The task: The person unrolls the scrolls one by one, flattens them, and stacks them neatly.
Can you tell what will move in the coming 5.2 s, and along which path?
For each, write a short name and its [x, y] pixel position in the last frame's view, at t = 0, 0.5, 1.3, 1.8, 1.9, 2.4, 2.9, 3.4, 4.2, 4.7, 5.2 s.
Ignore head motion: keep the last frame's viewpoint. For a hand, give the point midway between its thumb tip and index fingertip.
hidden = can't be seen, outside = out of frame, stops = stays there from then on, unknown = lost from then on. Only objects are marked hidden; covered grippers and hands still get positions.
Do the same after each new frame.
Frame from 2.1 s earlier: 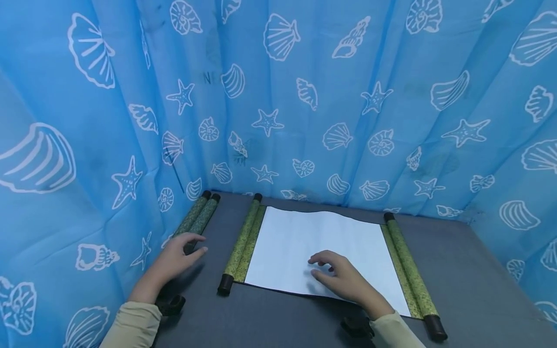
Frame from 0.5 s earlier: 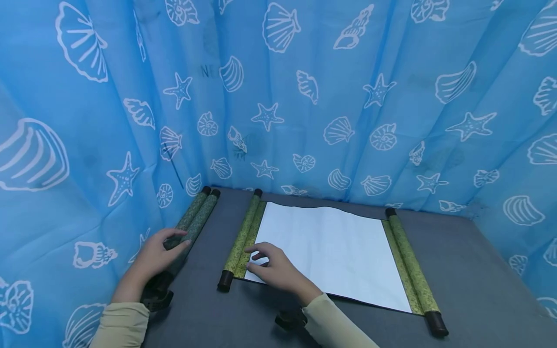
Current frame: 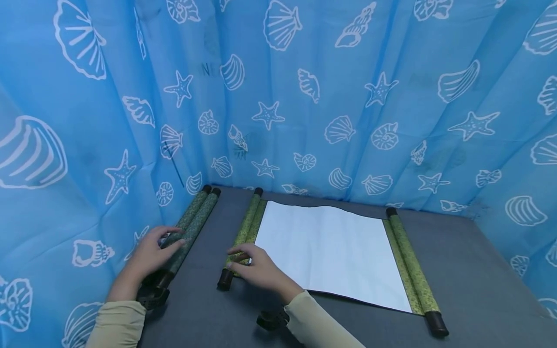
dark green patterned scroll: [187, 226] [187, 226] [185, 229] [185, 228] [185, 227] [191, 227] [195, 227] [196, 226] [202, 226] [216, 227] [256, 223]
left hand: [188, 235] [185, 238] [178, 242] [178, 241] [177, 241] [182, 241] [191, 241] [193, 240] [200, 240] [214, 236] [245, 234]
right hand: [232, 258] [212, 255] [189, 254] [184, 250] [184, 250] [186, 247] [192, 243] [190, 247] [204, 240] [225, 238] [268, 234]

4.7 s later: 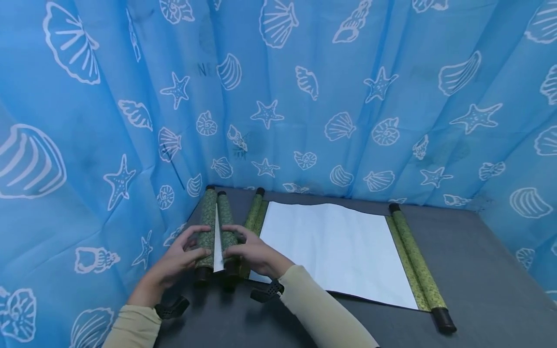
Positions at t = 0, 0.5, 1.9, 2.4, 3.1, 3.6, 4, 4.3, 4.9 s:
dark green patterned scroll: [217, 230] [256, 225] [311, 228] [309, 228] [309, 225] [310, 224] [307, 214] [307, 212] [308, 210]
left hand: [215, 238] [246, 236] [305, 235] [296, 224] [289, 218] [289, 220] [282, 220] [283, 218] [275, 213]
right hand: [227, 240] [270, 235] [331, 237] [337, 230] [345, 222] [347, 222] [350, 220] [348, 223] [359, 217]

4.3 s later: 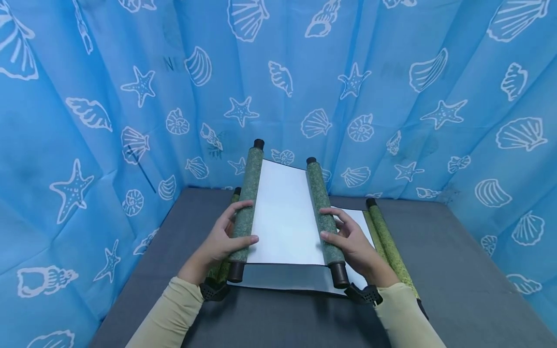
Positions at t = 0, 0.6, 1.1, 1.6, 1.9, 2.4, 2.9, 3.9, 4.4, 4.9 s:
dark green patterned scroll: [284, 213] [285, 210] [285, 209] [284, 209] [285, 209] [288, 209] [289, 207] [294, 207] [299, 206] [302, 207]
left hand: [259, 220] [251, 215] [247, 218] [238, 205] [235, 205] [241, 213] [232, 202] [230, 201] [240, 215] [234, 204]
right hand: [326, 222] [336, 215] [336, 215] [343, 213] [348, 209] [350, 211] [356, 205] [373, 200] [378, 201] [391, 197]

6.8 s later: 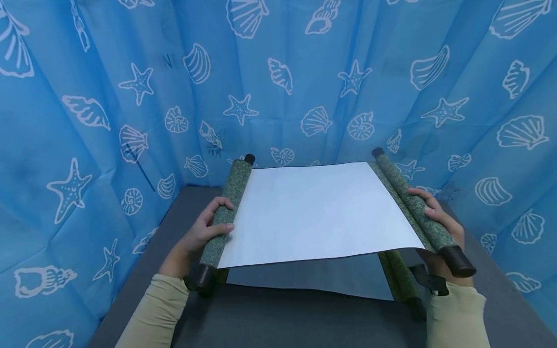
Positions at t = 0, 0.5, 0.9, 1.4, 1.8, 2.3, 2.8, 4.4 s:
left hand: [238, 217] [234, 208] [231, 207] [231, 206] [226, 204] [228, 206] [224, 203] [221, 203]
right hand: [421, 195] [420, 199] [418, 200] [428, 199] [437, 199] [439, 199] [440, 200] [440, 204]

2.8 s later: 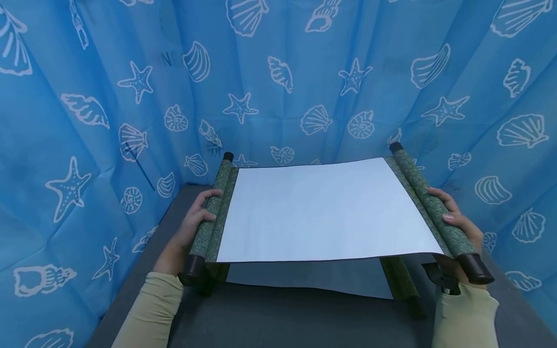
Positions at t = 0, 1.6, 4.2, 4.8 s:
dark green patterned scroll: [318, 210] [318, 209] [325, 229] [325, 240]
left hand: [223, 202] [221, 202] [236, 220] [240, 230]

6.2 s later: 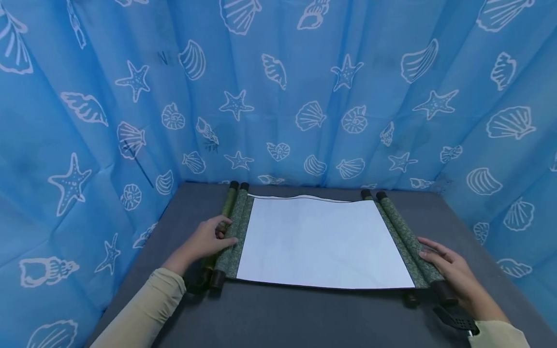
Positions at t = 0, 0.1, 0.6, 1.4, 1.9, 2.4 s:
left hand: [240, 231] [239, 231] [235, 234] [238, 240] stops
right hand: [424, 242] [424, 243] [419, 246] [418, 254] [419, 255] [420, 263]

